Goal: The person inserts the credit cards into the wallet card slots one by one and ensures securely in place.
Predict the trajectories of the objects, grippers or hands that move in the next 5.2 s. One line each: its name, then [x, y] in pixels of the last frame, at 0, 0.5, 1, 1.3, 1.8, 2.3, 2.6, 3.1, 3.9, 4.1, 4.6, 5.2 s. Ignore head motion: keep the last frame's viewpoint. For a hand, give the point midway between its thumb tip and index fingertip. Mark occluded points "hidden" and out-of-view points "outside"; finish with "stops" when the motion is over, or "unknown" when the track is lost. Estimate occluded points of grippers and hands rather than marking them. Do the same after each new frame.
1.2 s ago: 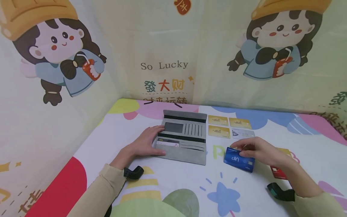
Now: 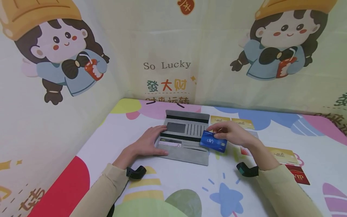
blue VIP card: [214, 141] [202, 136] [189, 133] [183, 132] [175, 133] [172, 134] [172, 135] [172, 136] [171, 138] stops
right hand: [212, 134] [200, 129] [186, 126] [179, 125] [171, 126] [169, 128] [169, 128] [170, 130] [169, 134] [169, 135] [168, 137] [168, 138]

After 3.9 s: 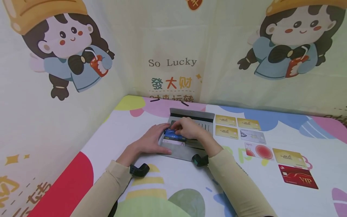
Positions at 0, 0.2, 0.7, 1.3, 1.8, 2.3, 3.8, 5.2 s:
right hand: [172, 132] [172, 133] [171, 135] [171, 136] [173, 132] [177, 125] [231, 136] [254, 148]

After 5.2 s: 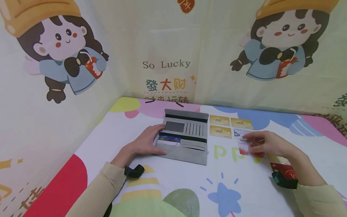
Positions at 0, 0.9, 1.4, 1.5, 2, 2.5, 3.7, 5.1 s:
white card with red circles: [252, 149] [248, 150] [240, 155] [238, 155] [230, 154] [222, 147] [195, 141] [193, 144]
right hand: [247, 147] [243, 150] [236, 150] [235, 150] [229, 147] [221, 141] [194, 134] [191, 141]

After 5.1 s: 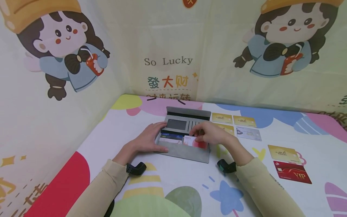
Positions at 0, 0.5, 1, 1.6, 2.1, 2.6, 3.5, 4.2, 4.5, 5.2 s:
right hand: [193, 139] [193, 142] [192, 144] [192, 145] [192, 146] [192, 142] [207, 134] [238, 140] [252, 145] [280, 158]

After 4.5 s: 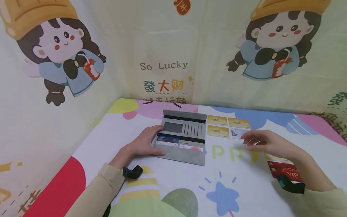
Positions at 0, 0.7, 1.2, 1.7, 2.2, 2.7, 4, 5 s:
red VIP card: [285, 171] [285, 171] [285, 171] [286, 172] [287, 173] [270, 168] [241, 151] [221, 142]
right hand: [245, 145] [272, 158] [280, 163] [280, 170] [282, 168] [268, 161] [238, 143] [219, 135]

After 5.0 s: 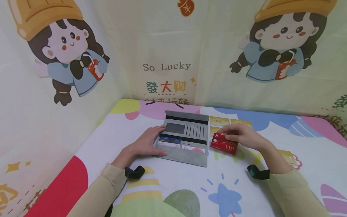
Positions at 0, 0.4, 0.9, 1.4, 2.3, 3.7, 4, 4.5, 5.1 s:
red VIP card: [224, 143] [216, 142] [208, 140] [202, 140] [195, 141] stops
right hand: [222, 136] [215, 135] [206, 133] [199, 132] [191, 134] [192, 137] [192, 137] [191, 140] [191, 140]

